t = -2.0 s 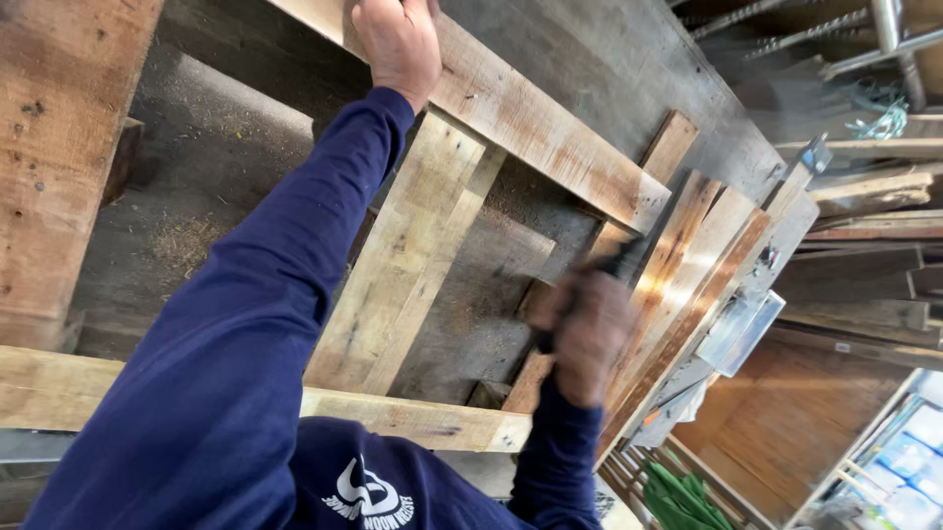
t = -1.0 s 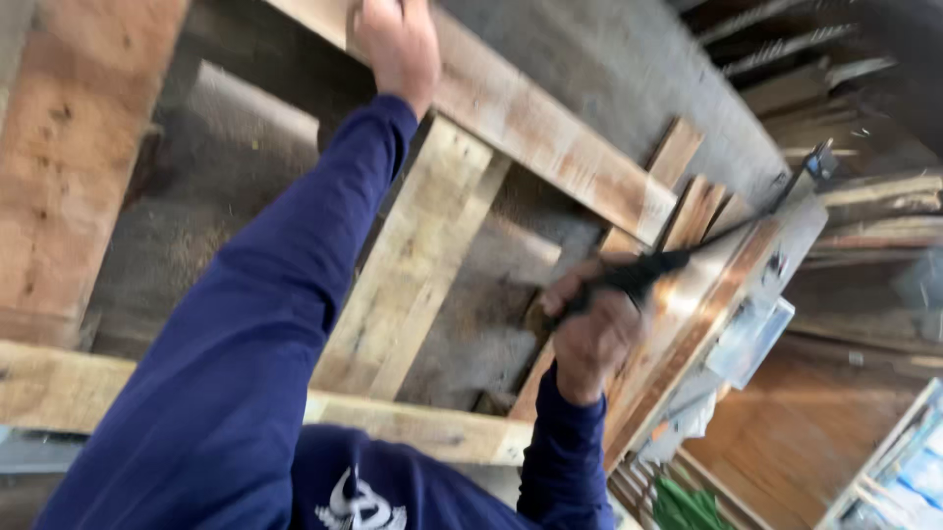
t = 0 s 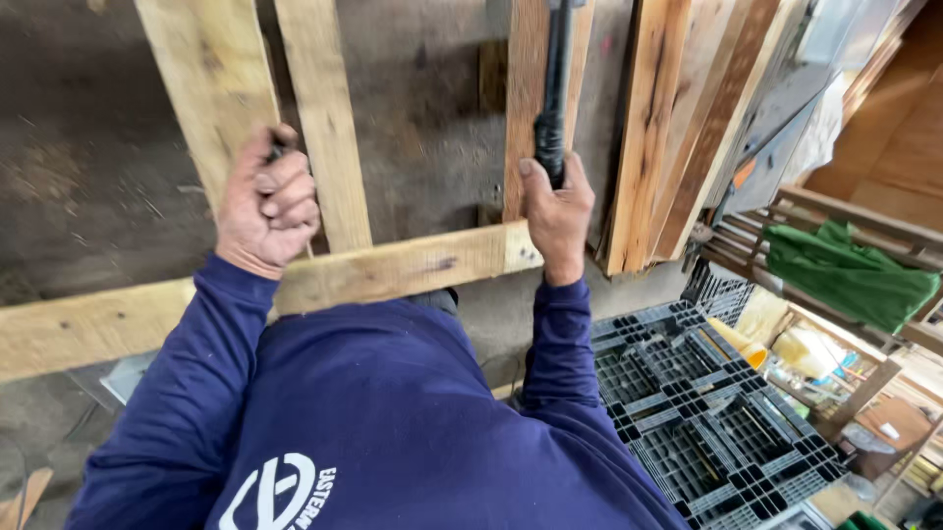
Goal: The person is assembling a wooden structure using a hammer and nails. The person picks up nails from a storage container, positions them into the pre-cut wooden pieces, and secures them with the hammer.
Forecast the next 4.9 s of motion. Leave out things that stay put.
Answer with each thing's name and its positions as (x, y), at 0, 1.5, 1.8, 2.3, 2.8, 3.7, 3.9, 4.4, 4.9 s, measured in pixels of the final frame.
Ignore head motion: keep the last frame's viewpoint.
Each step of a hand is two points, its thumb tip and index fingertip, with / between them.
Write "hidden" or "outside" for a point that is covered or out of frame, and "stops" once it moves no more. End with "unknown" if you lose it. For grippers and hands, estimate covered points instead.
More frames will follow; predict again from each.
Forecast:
claw hammer with black handle: (557, 81) (542, 138) stops
orange plank with dark streak: (648, 118) outside outside outside (441, 3) stops
wide gray-brown plank with knot: (698, 88) (698, 88) (698, 88) (698, 88) outside (439, 56) (414, 59) stops
tan plank with small nail holes: hidden (715, 27) (715, 27) (715, 27) (715, 27) (715, 27) (715, 27) (708, 28) (422, 94)
left hand: (253, 128)/(278, 140) (541, 100)/(533, 133) outside/(426, 13) (461, 65)/(457, 86) (641, 51)/(598, 53) (400, 93)/(416, 135) (557, 115)/(536, 149) (682, 72)/(661, 60) (443, 133)/(430, 122)
right hand: (524, 164)/(532, 170) (597, 146)/(636, 109) (518, 115)/(531, 57) (517, 2)/outside (613, 80)/(636, 59) (474, 105)/(484, 40) (590, 83)/(618, 49) (645, 83)/(661, 72) (547, 158)/(533, 120)

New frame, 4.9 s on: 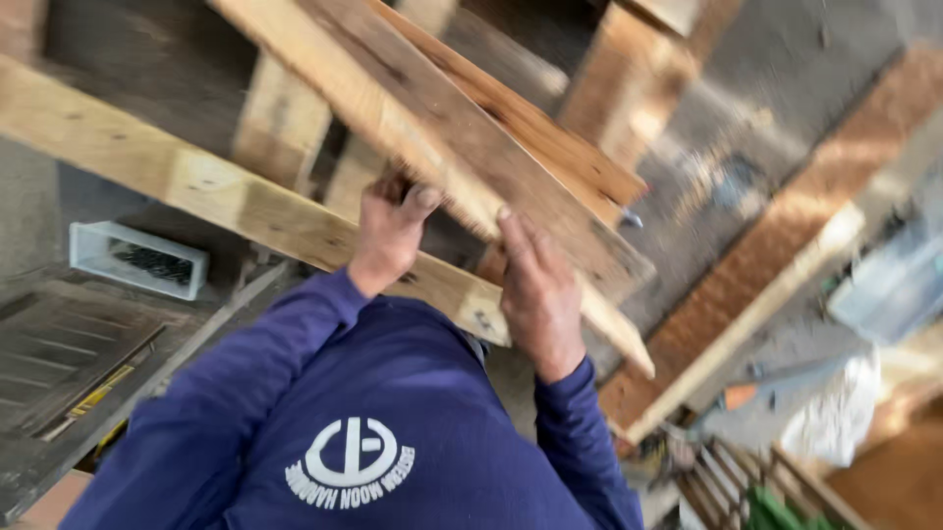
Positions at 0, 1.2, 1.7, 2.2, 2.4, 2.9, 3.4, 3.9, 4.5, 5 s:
wide gray-brown plank with knot: (449, 125) (449, 125) (449, 125) (449, 125) (449, 125) (449, 125) (449, 125) (399, 94) outside outside
tan plank with small nail holes: (405, 140) (189, 70) (205, 83) (301, 147) (281, 149) (312, 151) (292, 143) (277, 161) stops
left hand: (428, 186)/(437, 183) outside outside (174, 108)/(146, 27) (338, 241)/(353, 148) (359, 219)/(377, 141) (351, 219)/(367, 136) (418, 162)/(429, 64) outside outside
right hand: (517, 258)/(506, 214) (303, 147)/(317, 118) (435, 231)/(469, 227) (504, 257)/(529, 259) (510, 260)/(523, 257) (521, 245)/(531, 237) (513, 252)/(526, 238) (628, 241)/(658, 247) (596, 63)/(604, 71) (606, 67)/(624, 52)

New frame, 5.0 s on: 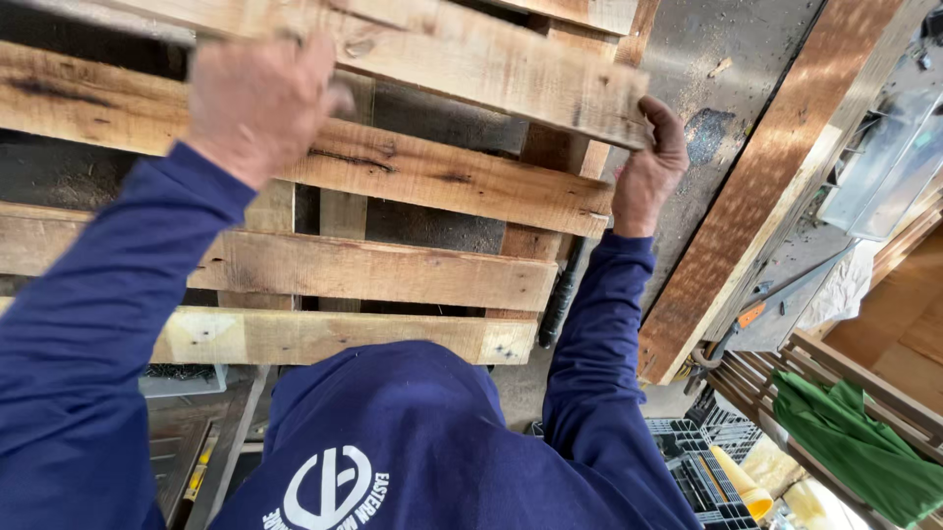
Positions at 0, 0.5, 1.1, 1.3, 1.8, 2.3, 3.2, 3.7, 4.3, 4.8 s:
orange plank with dark streak: (317, 152) (317, 152) (317, 152) (317, 152) (317, 152) (330, 170) (350, 185) (378, 191) (394, 184) (394, 184)
wide gray-brown plank with knot: (354, 41) (328, 22) (362, 37) (378, 40) (389, 86) stops
tan plank with small nail holes: (280, 265) (280, 265) (280, 265) (280, 265) (280, 265) (280, 265) (280, 265) (280, 265) (358, 267) (362, 270)
left hand: (341, 99)/(296, 80) (273, 78)/outside (313, 97)/outside (325, 97)/outside (354, 135)/(325, 41) (383, 188)/(347, 174) (355, 225)/(319, 155) (362, 234)/(325, 159) (492, 312)/(500, 239) (498, 312)/(500, 241)
right hand: (632, 118)/(643, 96) (617, 123)/(622, 110) (592, 94)/(603, 76) (593, 90)/(597, 74) (612, 108)/(607, 98) (646, 213)/(644, 194) (600, 209)/(604, 191) (601, 215)/(605, 199) (582, 291)/(586, 276) (588, 292)/(593, 277)

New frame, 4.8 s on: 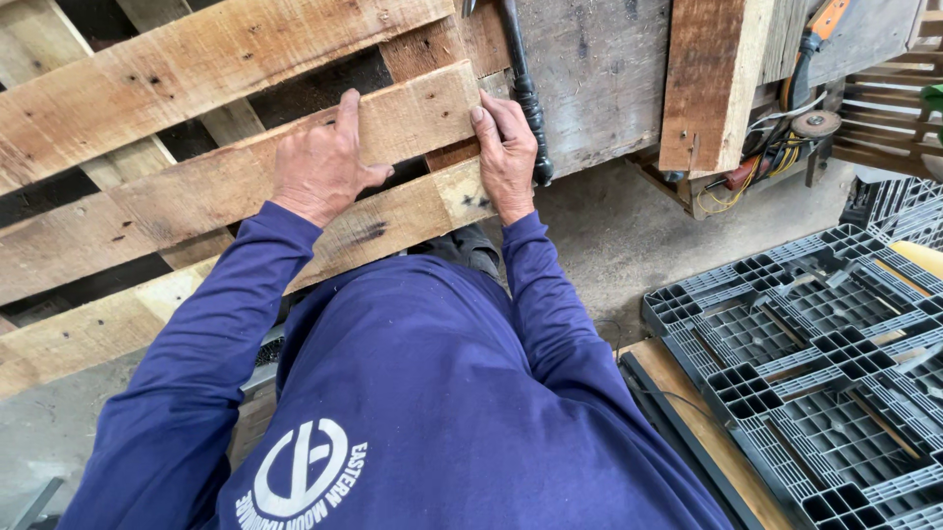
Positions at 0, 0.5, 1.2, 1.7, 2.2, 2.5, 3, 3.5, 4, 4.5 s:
claw hammer with black handle: (520, 74) (520, 74) (520, 74) (520, 74) (520, 74) (520, 74) (518, 92) (538, 31) outside outside
tan plank with small nail holes: (228, 184) (234, 179) (181, 177) stops
bunch of steel nails: hidden hidden (373, 85) outside outside outside outside outside outside outside
left hand: (394, 177)/(349, 91) (447, 163)/(407, 72) (408, 75)/(393, 68) outside outside outside outside outside outside outside
right hand: (477, 112)/(480, 93) (480, 120)/(480, 97) (469, 55)/(478, 23) outside outside outside (505, 93)/(522, 94) (507, 81)/(507, 77) outside outside

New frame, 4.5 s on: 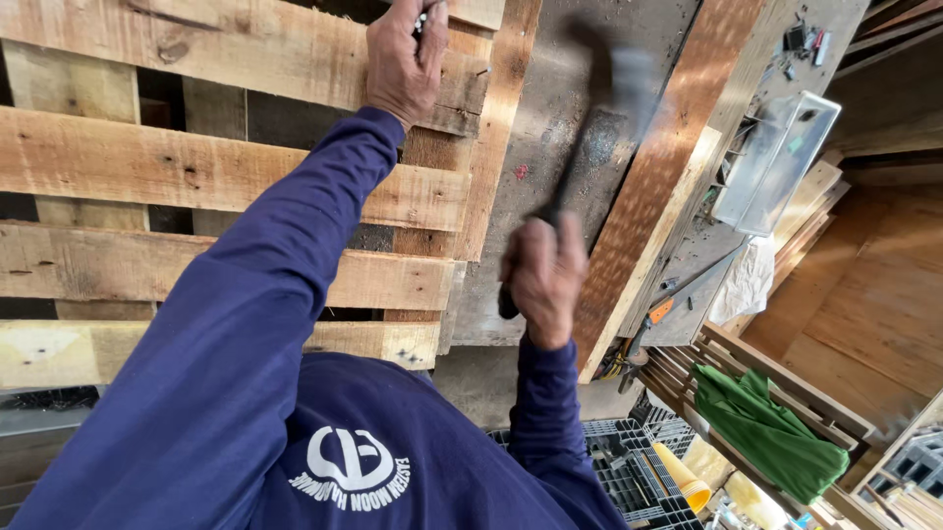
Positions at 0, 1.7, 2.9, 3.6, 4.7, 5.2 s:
claw hammer with black handle: (572, 169) (480, 201) (723, 390) (589, 160) (496, 182) (542, 184)
bunch of steel nails: (421, 21) hidden (382, 27) hidden hidden (358, 92)
left hand: (435, 8)/(434, 17) (451, 27)/(447, 18) (406, 15)/(413, 24) (405, 12)/(410, 32) outside/(397, 13) (387, 96)/(383, 112)
right hand: (540, 215)/(529, 219) (476, 235)/(479, 249) (625, 356)/(589, 294) (557, 214)/(558, 226) (492, 216)/(494, 223) (493, 232)/(505, 237)

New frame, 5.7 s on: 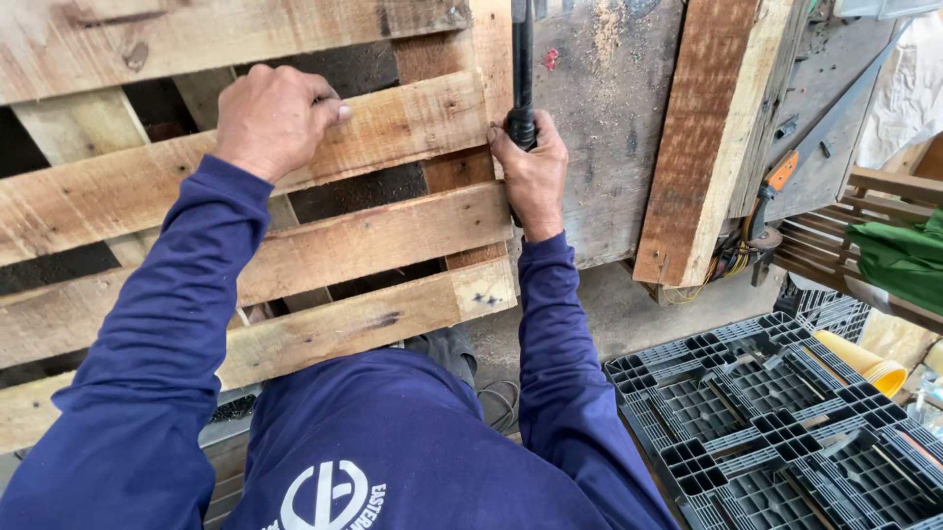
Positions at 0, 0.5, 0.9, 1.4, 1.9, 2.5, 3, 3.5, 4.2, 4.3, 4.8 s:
claw hammer with black handle: (523, 74) (578, 145) (504, 238) (598, 229) (504, 230) (583, 229) (580, 301) (545, 258) (562, 212) (572, 207) (566, 195)
bunch of steel nails: (358, 91) (414, 140) (430, 149) (440, 76) (464, 107) (448, 81) (414, 70) (404, 64) (430, 164) (436, 164) (450, 103)
left hand: (351, 110)/(331, 103) (414, 101)/(433, 96) (431, 121)/(433, 120) (478, 79)/(477, 80) (492, 105)/(491, 89) (460, 85)/(458, 70) (431, 62)/(427, 37) (426, 50)/(417, 51) (439, 131)/(430, 126) (456, 124)/(447, 125) (483, 95)/(482, 88)
right hand: (493, 130)/(506, 131) (523, 218)/(539, 218) (467, 293)/(477, 286) (522, 298)/(534, 270) (488, 289)/(483, 291) (509, 273)/(507, 264) (534, 274)/(531, 275) (520, 259)/(514, 256) (545, 280)/(535, 279) (544, 276)/(533, 275) (543, 273)/(536, 271)

